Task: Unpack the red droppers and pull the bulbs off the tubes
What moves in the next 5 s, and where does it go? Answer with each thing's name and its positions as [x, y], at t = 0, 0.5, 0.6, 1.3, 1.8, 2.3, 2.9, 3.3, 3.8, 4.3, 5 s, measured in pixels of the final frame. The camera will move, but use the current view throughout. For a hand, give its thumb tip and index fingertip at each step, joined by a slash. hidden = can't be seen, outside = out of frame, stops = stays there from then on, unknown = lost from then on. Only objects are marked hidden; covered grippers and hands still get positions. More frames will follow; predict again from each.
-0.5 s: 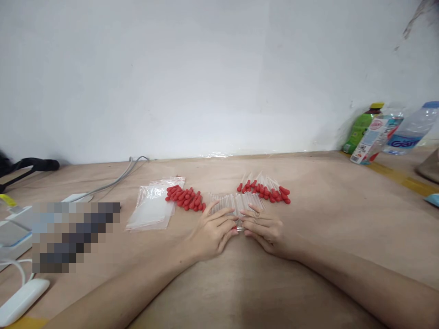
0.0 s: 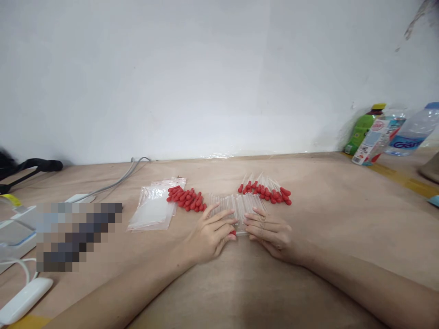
red dropper bulb: [232, 233] [176, 177] [177, 180] hidden hidden hidden hidden hidden hidden hidden hidden
clear dropper tube: [246, 234] [254, 204] [253, 201] hidden hidden hidden hidden hidden hidden hidden hidden
red dropper bulb: [241, 188] [241, 188] [241, 188] [241, 188] [241, 188] [233, 180] [230, 218] [231, 223] [234, 228] [196, 188] [193, 195]
clear dropper tube: [244, 179] [244, 179] [244, 179] [244, 179] [244, 179] [238, 172] [247, 220] [245, 224] [245, 229] [256, 200] [243, 204]
left hand: [234, 235]/[235, 234] [177, 181]/[179, 176] [177, 183]/[176, 178] [186, 183]/[185, 182] [238, 188]/[232, 190] [234, 181]/[230, 185] [225, 221]/[226, 220] [236, 226]/[238, 222] [234, 229]/[237, 228] [197, 191]/[203, 191] [200, 196]/[199, 196]
right hand: [256, 236]/[244, 230] [258, 209]/[249, 202] [255, 204]/[246, 199] [232, 214]/[239, 208] [236, 229]/[240, 206] [251, 220]/[251, 206] [250, 222]/[245, 214] [247, 229]/[241, 217] [248, 232]/[239, 229] [264, 208]/[256, 200] [244, 203]/[244, 208]

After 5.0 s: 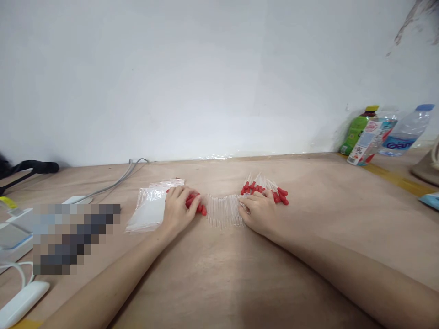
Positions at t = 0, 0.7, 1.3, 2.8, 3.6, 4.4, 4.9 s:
red dropper bulb: hidden [247, 184] [243, 179] [234, 229] [184, 176] hidden hidden
clear dropper tube: hidden hidden [248, 172] [245, 229] [250, 202] [232, 207] hidden
left hand: [199, 197]/[198, 196] [228, 199]/[226, 198] [243, 178]/[238, 183] [235, 229]/[238, 228] [186, 180]/[189, 178] unknown
right hand: [242, 203]/[243, 209] [268, 217]/[265, 218] [270, 212]/[265, 210] [249, 232]/[241, 228] [253, 210]/[245, 203] [219, 219]/[230, 212] [261, 219]/[262, 217]

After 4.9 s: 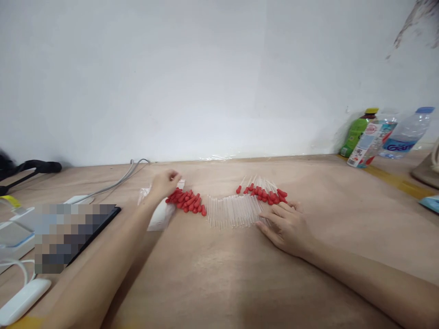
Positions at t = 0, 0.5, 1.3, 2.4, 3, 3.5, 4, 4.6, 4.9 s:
red dropper bulb: [239, 189] [238, 188] [233, 225] [229, 233] [199, 197] hidden hidden hidden hidden
clear dropper tube: [244, 180] [243, 180] [246, 226] [250, 232] [231, 204] hidden hidden hidden hidden
left hand: [183, 177]/[182, 181] [240, 188]/[234, 190] [237, 229]/[239, 220] [227, 230]/[229, 229] [201, 199]/[203, 198] [211, 212]/[208, 197] [207, 211]/[209, 203] [231, 227]/[228, 210] [224, 219]/[225, 204]
right hand: [260, 221]/[261, 218] [264, 216]/[263, 217] [254, 228]/[249, 225] [265, 233]/[253, 226] [231, 202]/[227, 204] [213, 223]/[222, 216] [260, 180]/[258, 184] [256, 190]/[259, 194] [259, 182]/[262, 191]

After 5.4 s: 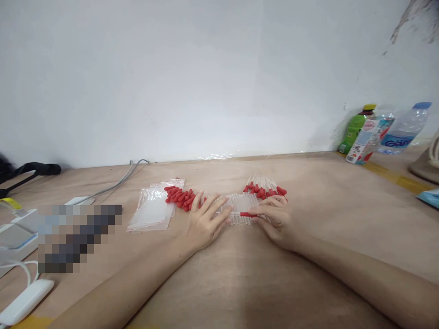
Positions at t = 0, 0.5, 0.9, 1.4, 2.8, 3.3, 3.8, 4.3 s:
red dropper bulb: [248, 215] [245, 224] [245, 228] [267, 208] hidden hidden hidden hidden
clear dropper tube: [234, 214] [236, 223] [236, 227] [219, 206] hidden hidden hidden hidden
red dropper bulb: hidden hidden hidden hidden [297, 177] [278, 184] [251, 220] [250, 224]
clear dropper tube: hidden hidden hidden hidden [287, 174] [268, 192] [240, 220] [239, 224]
left hand: [228, 215]/[232, 207] [233, 223]/[234, 222] [232, 226]/[232, 227] [212, 209]/[216, 208] [221, 222]/[222, 211] [214, 210]/[217, 196] [240, 222]/[243, 217] [238, 224]/[243, 222]
right hand: [256, 214]/[249, 212] [243, 226]/[240, 222] [248, 226]/[242, 226] [267, 210]/[262, 207] [294, 175]/[300, 174] [274, 186]/[272, 184] [250, 221]/[246, 218] [250, 227]/[245, 223]

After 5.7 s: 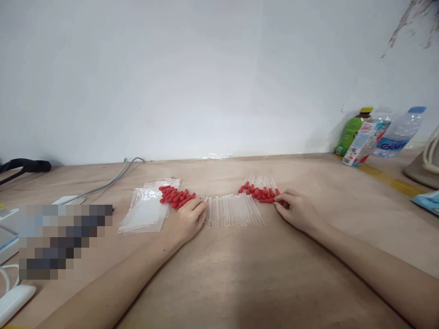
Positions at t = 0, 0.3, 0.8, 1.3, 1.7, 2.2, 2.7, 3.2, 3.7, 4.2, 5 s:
red dropper bulb: hidden hidden hidden [275, 191] [273, 184] [244, 221] [242, 227] [250, 225] [280, 193] hidden hidden
clear dropper tube: hidden hidden hidden [268, 180] [264, 169] [231, 220] [233, 226] [233, 225] [204, 205] hidden hidden
left hand: [205, 209]/[210, 208] [216, 225]/[216, 208] [209, 228]/[216, 211] [207, 217]/[214, 204] [204, 205]/[204, 189] [231, 222]/[232, 219] [233, 227]/[235, 225] [224, 223]/[228, 222] [201, 202]/[209, 195] [214, 219]/[217, 206] [216, 225]/[218, 203]
right hand: [278, 202]/[274, 203] [276, 202]/[270, 199] [281, 192]/[280, 192] [276, 190]/[281, 197] [274, 188]/[275, 191] [245, 222]/[246, 220] [242, 227]/[241, 224] [255, 222]/[250, 221] [282, 197]/[281, 195] [281, 199]/[273, 198] [281, 192]/[284, 195]

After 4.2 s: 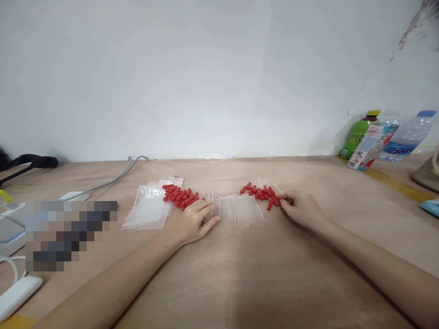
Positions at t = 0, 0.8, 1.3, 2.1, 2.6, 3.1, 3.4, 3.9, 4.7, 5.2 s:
red dropper bulb: hidden hidden [278, 188] [245, 224] [248, 229] [282, 186] [285, 191] [283, 199] hidden hidden
clear dropper tube: hidden hidden [269, 182] [236, 224] [237, 228] [213, 201] [210, 206] hidden hidden hidden
clear dropper with red bulb: hidden hidden hidden hidden hidden hidden hidden hidden [271, 183] [244, 213]
left hand: [217, 218]/[219, 206] [218, 225]/[220, 202] [214, 211]/[214, 190] [235, 224]/[238, 223] [233, 228]/[236, 228] [211, 206]/[219, 199] [208, 203]/[219, 198] [222, 220]/[225, 207] [228, 228]/[224, 204] [225, 218]/[231, 204]
right hand: [284, 201]/[275, 199] [284, 193]/[287, 196] [280, 192]/[281, 192] [244, 226]/[241, 223] [248, 229]/[246, 227] [282, 190]/[278, 186] [288, 193]/[289, 190] [283, 194]/[281, 198] [271, 181]/[276, 188] [257, 217]/[251, 214]

